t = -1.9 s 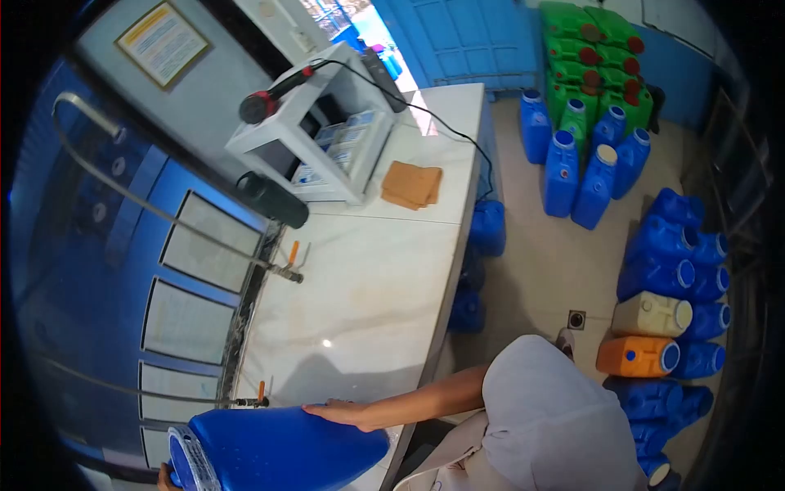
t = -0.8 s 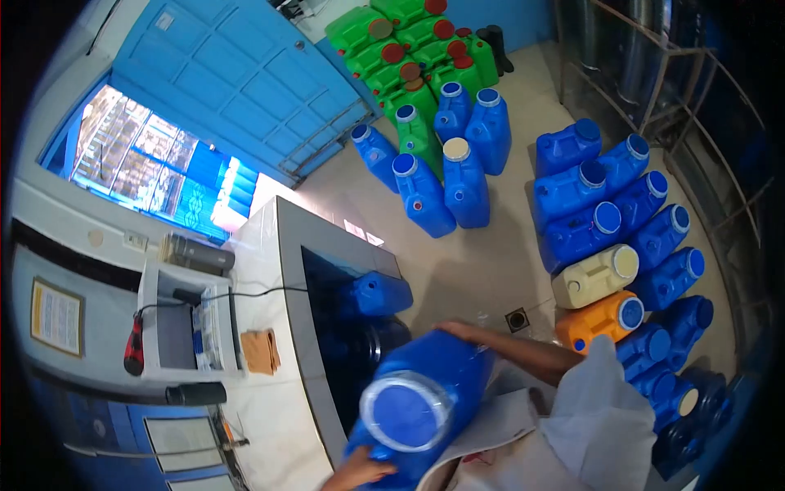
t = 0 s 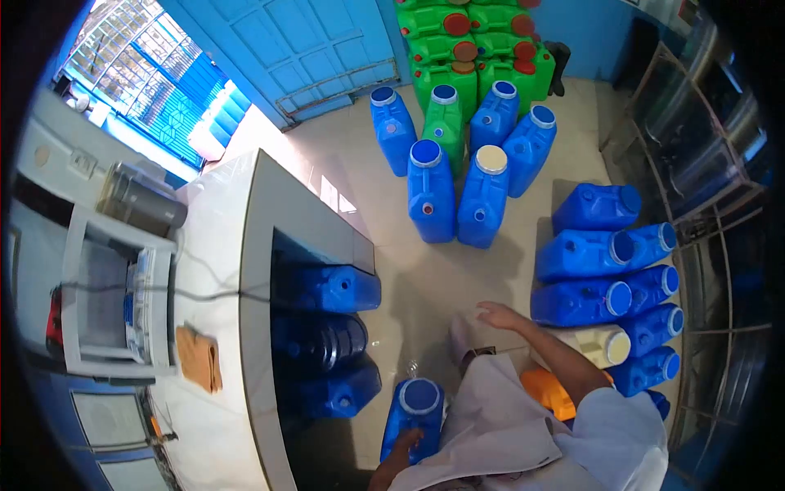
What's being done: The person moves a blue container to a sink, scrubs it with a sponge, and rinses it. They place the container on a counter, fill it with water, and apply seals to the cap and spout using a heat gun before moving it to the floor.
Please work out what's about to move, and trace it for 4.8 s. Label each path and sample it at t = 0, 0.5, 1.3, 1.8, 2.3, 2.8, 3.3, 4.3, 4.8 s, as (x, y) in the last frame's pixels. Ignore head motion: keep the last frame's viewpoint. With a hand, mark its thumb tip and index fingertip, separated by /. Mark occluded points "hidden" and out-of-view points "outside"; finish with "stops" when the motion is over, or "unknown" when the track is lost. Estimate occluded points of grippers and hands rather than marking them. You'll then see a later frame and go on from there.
blue jerrycan with plastic-sealed cap: (413, 421) (402, 331) (387, 222) (391, 228) stops
blue jerrycan with red spout: (588, 471) (588, 471) (588, 471) (588, 471) (589, 475) (596, 486) hidden hidden hidden
left hand: (424, 429)/(421, 434) (404, 320)/(405, 326) (402, 220)/(400, 216) (559, 292)/(561, 289) (622, 462)/(620, 462) (632, 449)/(631, 449) unknown
right hand: (477, 314)/(479, 303) (545, 270)/(548, 271) (541, 313)/(545, 311) (565, 455)/(563, 452) (581, 486)/(580, 487) outside unknown

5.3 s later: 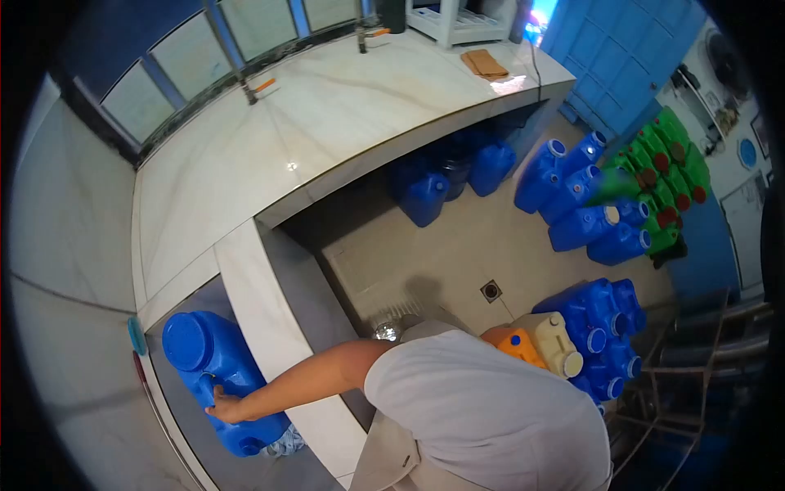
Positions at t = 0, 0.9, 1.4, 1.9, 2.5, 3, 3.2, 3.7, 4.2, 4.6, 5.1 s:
blue jerrycan with red spout: (223, 383) (244, 365) (242, 365) (222, 422) (233, 475) (231, 489) (225, 464) (217, 451) (217, 451) (255, 466) (225, 469)
large blue screw cap: (186, 341) (218, 316) (218, 315) (188, 377) (180, 455) (180, 469) (177, 446) (187, 472) (179, 439) (200, 451) (186, 461)
yellow sponge: outside outside outside outside outside outside outside outside outside outside (181, 456)
left hand: outside/(181, 485) (224, 365)/(210, 370) (225, 365)/(210, 370) (231, 413)/(223, 408) outside (239, 478)/(228, 481) (243, 441)/(235, 447) (226, 468)/(233, 472) (223, 454)/(228, 461) (268, 465)/(272, 473) (231, 452)/(241, 461)
right hand: (206, 411)/(218, 388) (293, 287)/(290, 293) (302, 286)/(300, 293) (202, 350)/(190, 338) (205, 423)/(183, 413) (202, 449)/(186, 436) (159, 453)/(162, 446) (154, 473)/(157, 476) (159, 475)/(164, 478) outside (173, 464)/(169, 462)

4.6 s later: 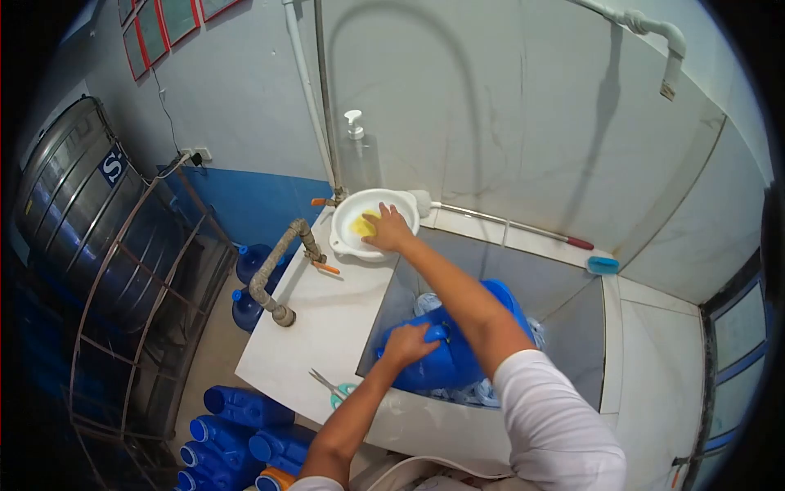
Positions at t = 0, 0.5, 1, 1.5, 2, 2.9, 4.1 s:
blue jerrycan with red spout: (451, 347) (477, 330) (517, 336) (481, 337) (459, 329) (464, 328) (529, 323)
large blue screw cap: (504, 303) (516, 297) (582, 310) (506, 304) (423, 275) (426, 273) (497, 355)
yellow sponge: (363, 227) (505, 255) (534, 303) (527, 275) (442, 358) (466, 344) (559, 295)
left hand: (437, 339)/(425, 328) (477, 325)/(460, 319) (527, 336)/(515, 327) (462, 333)/(448, 323) (423, 305)/(414, 323) (418, 302)/(410, 326) (537, 302)/(529, 274)
right hand: (366, 237)/(369, 215) (511, 253)/(513, 243) (543, 302)/(543, 293) (533, 280)/(526, 277) (454, 357)/(449, 347) (468, 351)/(475, 331) (569, 290)/(560, 287)

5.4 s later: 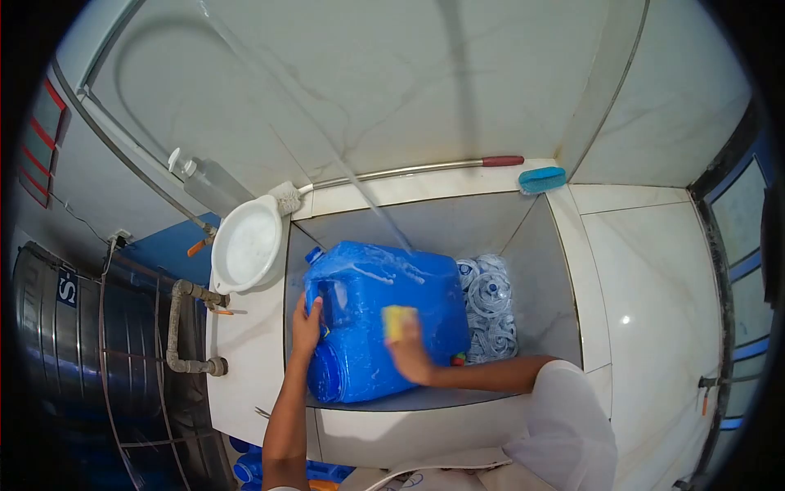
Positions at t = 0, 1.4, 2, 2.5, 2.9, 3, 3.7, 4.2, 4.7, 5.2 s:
blue jerrycan with red spout: (385, 322) (383, 324) (393, 336) (381, 343) (381, 343) (387, 336) (371, 314) (398, 290) (402, 306) (415, 319)
large blue screw cap: (324, 373) (326, 381) (383, 435) (374, 420) (368, 400) (368, 386) (287, 282) (367, 256) (358, 326) (419, 327)
yellow sponge: (396, 324) (428, 186) stops
left hand: (320, 297)/(318, 291) (317, 299)/(316, 298) (335, 306)/(342, 292) (194, 256)/(195, 258) (307, 313)/(299, 276) (385, 342)/(377, 306) (328, 297)/(321, 304) (379, 237)/(363, 221) (399, 254)/(388, 233) (429, 297)/(415, 279)
right hand: (388, 333)/(397, 306) (387, 204)/(382, 201) (371, 331)/(371, 299) (391, 336)/(364, 307) (384, 320)/(375, 300) (376, 247)/(376, 250) (344, 196)/(339, 199) (342, 187)/(335, 198) (335, 177)/(333, 187) (433, 250)/(458, 211)

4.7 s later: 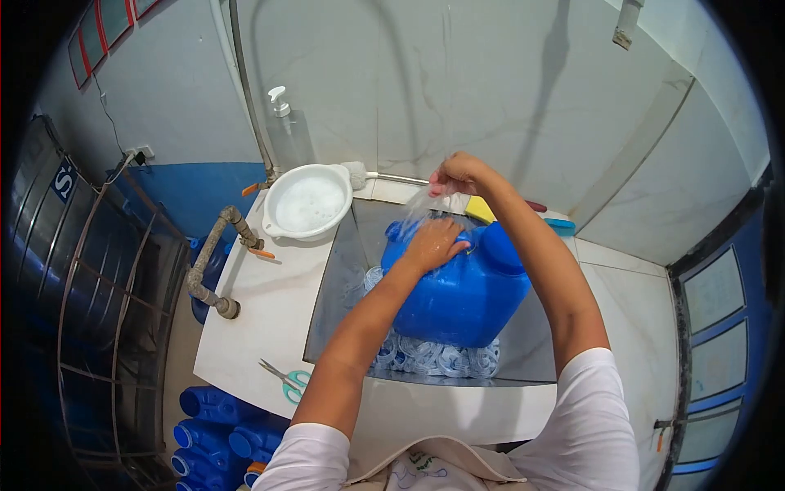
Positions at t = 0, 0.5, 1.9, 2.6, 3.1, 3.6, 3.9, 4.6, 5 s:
blue jerrycan with red spout: (456, 282) (461, 297) (452, 303) (427, 294) (447, 296) (439, 298) (451, 310) (449, 302) (450, 294)
large blue screw cap: (503, 248) (524, 261) (580, 323) (590, 319) (590, 319) (590, 319) (590, 319) (590, 319) (583, 313)
translucent inner lid: hidden hidden (496, 293) (418, 227) (482, 276) (476, 277) (450, 221) (577, 294) (588, 302)
left hand: (467, 241)/(462, 224) (478, 280)/(468, 266) (445, 293)/(439, 281) (392, 264)/(384, 254) (436, 263)/(429, 253) (427, 271)/(419, 263) (443, 301)/(437, 289) (420, 279)/(411, 273) (417, 259)/(406, 259)
right hand: (437, 169)/(432, 176) (491, 245)/(511, 224) (560, 306)/(578, 291) (434, 167)/(425, 171) (471, 260)/(463, 254) (469, 254)/(461, 244) (467, 203)/(462, 193) (598, 270)/(595, 285) (564, 317)/(586, 293)

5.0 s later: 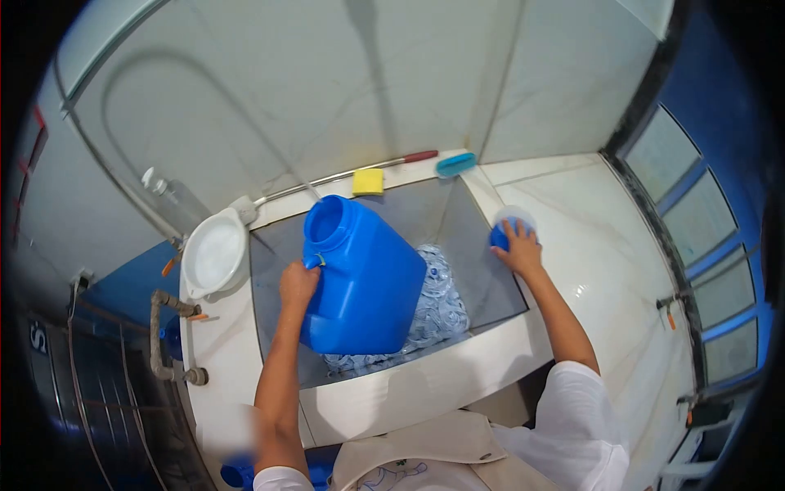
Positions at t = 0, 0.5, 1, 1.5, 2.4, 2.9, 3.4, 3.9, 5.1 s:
blue jerrycan with red spout: (362, 279) (353, 283) (343, 273) (355, 286) (349, 283) (350, 291) (265, 279) (242, 305) (240, 286)
large blue screw cap: (505, 239) (523, 234) stops
left hand: (315, 262)/(308, 266) (313, 262)/(304, 270) (311, 254)/(301, 243) (313, 269)/(312, 256) (316, 260)/(305, 268) (288, 304)/(300, 301) (268, 375)/(284, 369) (209, 415)/(227, 398) (191, 398)/(203, 384)
right hand: (493, 249)/(506, 216) (312, 189)/(311, 194) (305, 191)/(297, 199) (315, 198)/(311, 205) (303, 185)/(300, 194) (329, 271)/(314, 245) (215, 150)/(236, 125) (217, 165)/(238, 142) (236, 148)/(258, 135)

